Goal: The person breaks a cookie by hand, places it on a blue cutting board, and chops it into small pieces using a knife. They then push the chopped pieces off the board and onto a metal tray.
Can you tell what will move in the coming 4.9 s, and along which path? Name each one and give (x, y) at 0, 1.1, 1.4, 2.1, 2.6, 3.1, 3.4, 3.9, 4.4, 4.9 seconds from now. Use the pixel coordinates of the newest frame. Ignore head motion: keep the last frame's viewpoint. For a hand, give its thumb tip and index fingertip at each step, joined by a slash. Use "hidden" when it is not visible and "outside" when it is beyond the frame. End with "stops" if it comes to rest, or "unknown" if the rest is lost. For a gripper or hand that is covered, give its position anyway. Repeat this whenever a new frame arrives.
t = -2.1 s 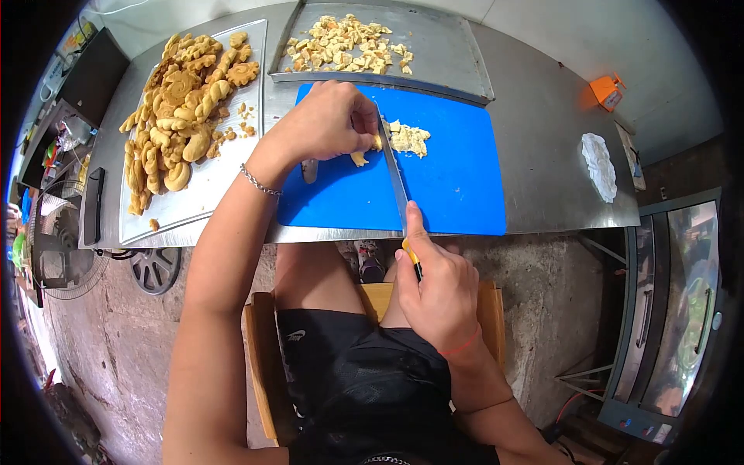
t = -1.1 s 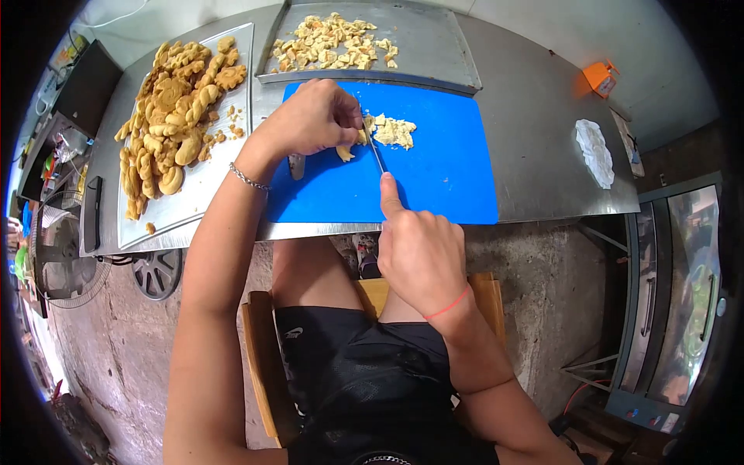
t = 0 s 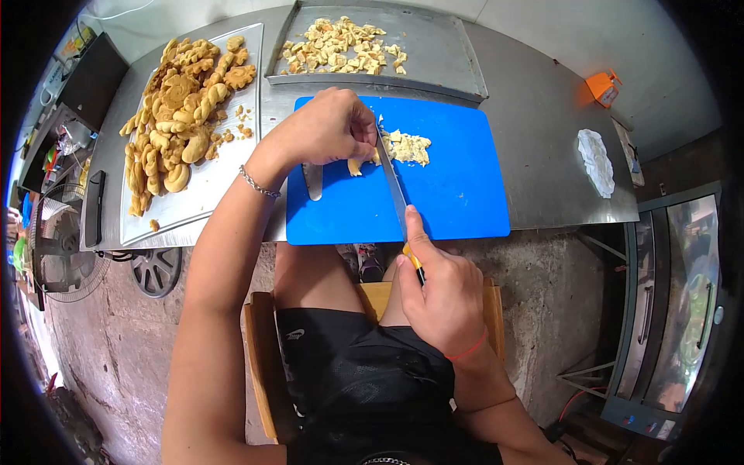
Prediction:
knife with yellow and black handle: (398, 200) (410, 208) (410, 205) (411, 191) (420, 189) (431, 186) (446, 188) (408, 192) (401, 191) (394, 191)
curved cookie piece: (355, 167) (355, 167) (355, 167) (355, 167) (355, 167) (355, 167) (355, 154) (368, 147) (372, 158) (371, 160)
left hand: (363, 152)/(364, 146) (358, 149)/(361, 145) (358, 152)/(360, 147) (354, 157)/(359, 152) (356, 149)/(356, 145) (350, 145)/(354, 140) (362, 139)/(361, 131) (368, 138)/(368, 131) (372, 147)/(373, 139) (369, 149)/(372, 141)
right hand: (406, 260)/(413, 210) (425, 268)/(425, 217) (426, 265)/(425, 215) (420, 247)/(423, 200) (424, 236)/(430, 191) (434, 234)/(441, 191) (447, 245)/(458, 198) (412, 246)/(421, 195) (405, 247)/(411, 197) (400, 249)/(402, 196)

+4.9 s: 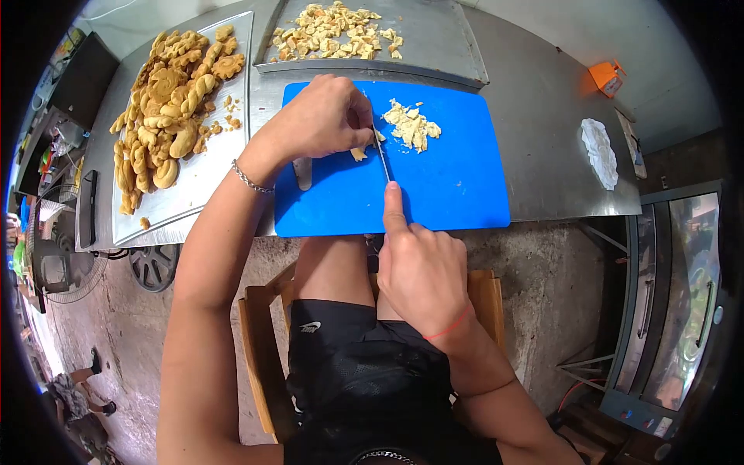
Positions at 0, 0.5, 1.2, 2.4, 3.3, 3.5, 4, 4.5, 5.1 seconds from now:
knife with yellow and black handle: (388, 181) (386, 165) (401, 194) (384, 174) (395, 200) (386, 182) (406, 216) (406, 187) (388, 194)
curved cookie piece: (360, 150) (357, 142) (360, 136) (367, 139) (367, 138) (369, 134) (369, 132) (360, 136) (362, 136)
left hand: (362, 138)/(365, 129) (360, 132)/(360, 123) (357, 139)/(359, 120) (353, 139)/(353, 128) stops
right hand: (395, 243)/(398, 187) (389, 223)/(392, 176) (411, 250)/(412, 197) (390, 235)/(393, 181) (403, 263)/(406, 203) (391, 238)/(394, 193) (418, 278)/(418, 225) (412, 243)/(417, 188) (396, 255)/(396, 203)

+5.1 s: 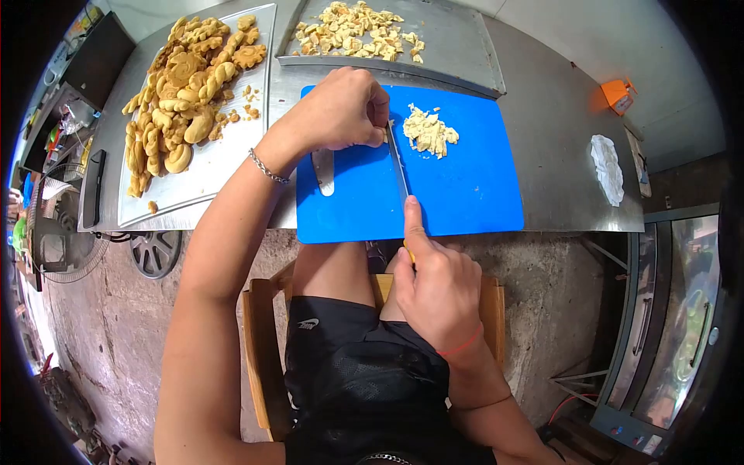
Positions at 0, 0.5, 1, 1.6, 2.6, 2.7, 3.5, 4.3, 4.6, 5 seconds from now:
knife with yellow and black handle: (405, 194) (413, 189) (431, 189) (407, 193) (426, 194) (430, 195) (410, 190) (417, 198) (429, 209) (415, 204)
left hand: (373, 136)/(370, 127) (374, 145)/(370, 134) (382, 148)/(384, 135) (381, 143)/(381, 133) (379, 140)/(376, 131) (382, 140)/(379, 130) stops
right hand: (408, 255)/(412, 203) (420, 249)/(421, 199) (429, 242)/(443, 190) (407, 249)/(416, 199) (427, 248)/(437, 196) (430, 250)/(441, 198) (412, 248)/(419, 198) (423, 246)/(429, 195) (434, 268)/(438, 214) (418, 267)/(427, 210)

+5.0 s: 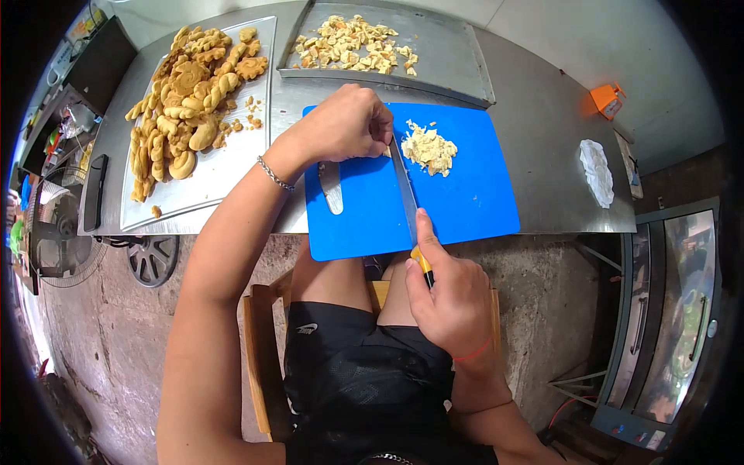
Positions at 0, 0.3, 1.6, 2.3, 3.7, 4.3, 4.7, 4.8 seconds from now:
knife with yellow and black handle: (410, 208) (403, 190) (424, 200) (408, 203) (468, 208) (491, 185) (468, 106) (462, 97)
curved cookie piece: (387, 151) (387, 152) (389, 151) (388, 143) (382, 129) (388, 126) (393, 128) (396, 120)
left hand: (378, 148)/(380, 141) (377, 151)/(381, 143) (378, 150)/(385, 143) (376, 147)/(377, 139) (365, 126)/(374, 120) (378, 122)/(381, 115) (393, 127)/(395, 118) (391, 124)/(393, 113)
right hand: (414, 267)/(421, 213) (405, 244)/(410, 194) (426, 255)/(434, 204) (412, 259)/(417, 210) (473, 272)/(481, 220) (491, 233)/(502, 191) (503, 146)/(498, 125) (497, 128)/(490, 111)

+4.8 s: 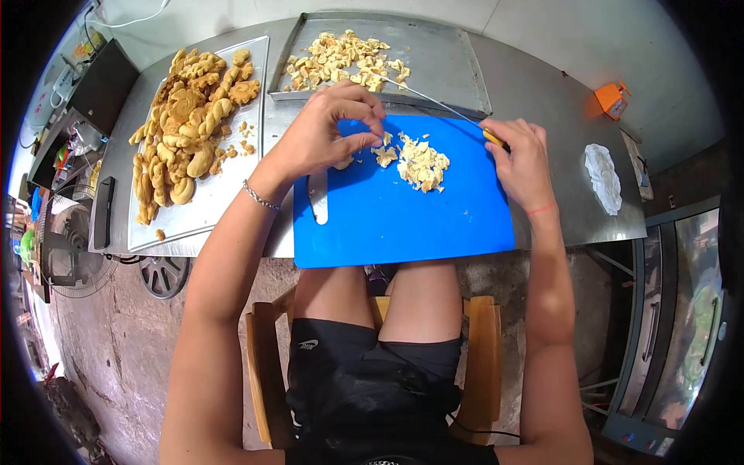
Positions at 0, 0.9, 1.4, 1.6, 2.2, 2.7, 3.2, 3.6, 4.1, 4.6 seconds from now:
knife with yellow and black handle: (453, 112) (430, 99) (434, 101) (433, 102) (431, 106) (440, 110) (440, 112) (438, 130) (428, 118) (433, 123)
round cookie piece: (343, 163) (343, 163) (343, 163) (343, 163) (343, 163) (343, 163) (343, 163) (343, 163) (339, 156) (340, 147)
left hand: (377, 147)/(378, 135) (380, 158)/(399, 148) (379, 158)/(385, 147) (381, 145)/(400, 136) (373, 129)/(382, 84) (371, 202)/(408, 104) (381, 145)/(398, 88) (351, 106)/(349, 75) (342, 173)/(340, 141) (333, 161)/(340, 140)
right hand: (491, 142)/(483, 124) (459, 104)/(456, 97) (460, 107)/(459, 99) (459, 107)/(458, 100) (463, 108)/(463, 107) (472, 112)/(473, 110) (472, 112)/(473, 108) (473, 115)/(471, 111) (463, 111)/(459, 107) (468, 109)/(460, 105)

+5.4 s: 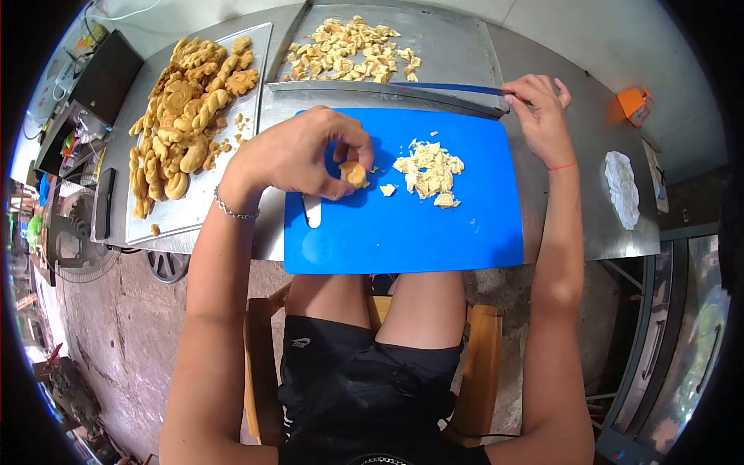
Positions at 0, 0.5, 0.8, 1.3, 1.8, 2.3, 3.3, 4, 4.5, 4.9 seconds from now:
knife with yellow and black handle: (474, 90) (467, 89) (464, 89) (464, 90) (460, 85) (469, 111) (388, 221) (378, 225) (385, 240) (371, 233)
round cookie piece: (353, 174) (383, 138) (381, 201) (431, 225) (369, 129) (359, 169) (363, 184) (359, 185) (359, 183) (353, 181)
left hand: (348, 191)/(358, 171) (373, 161)/(390, 134) (371, 218)/(395, 201) (418, 239)/(448, 227) (372, 146)/(380, 121) (352, 179)/(361, 158) (353, 191)/(355, 171) (351, 186)/(354, 172) (353, 182)/(357, 169) (349, 178)/(351, 166)
right hand: (509, 96)/(503, 93) (501, 95)/(495, 92) (499, 96)/(493, 92) (498, 95)/(492, 91) (494, 95)/(490, 88) (496, 139)/(498, 138) (391, 254)/(395, 190) (369, 241)/(378, 185) (386, 282)/(392, 218) (366, 257)/(374, 200)

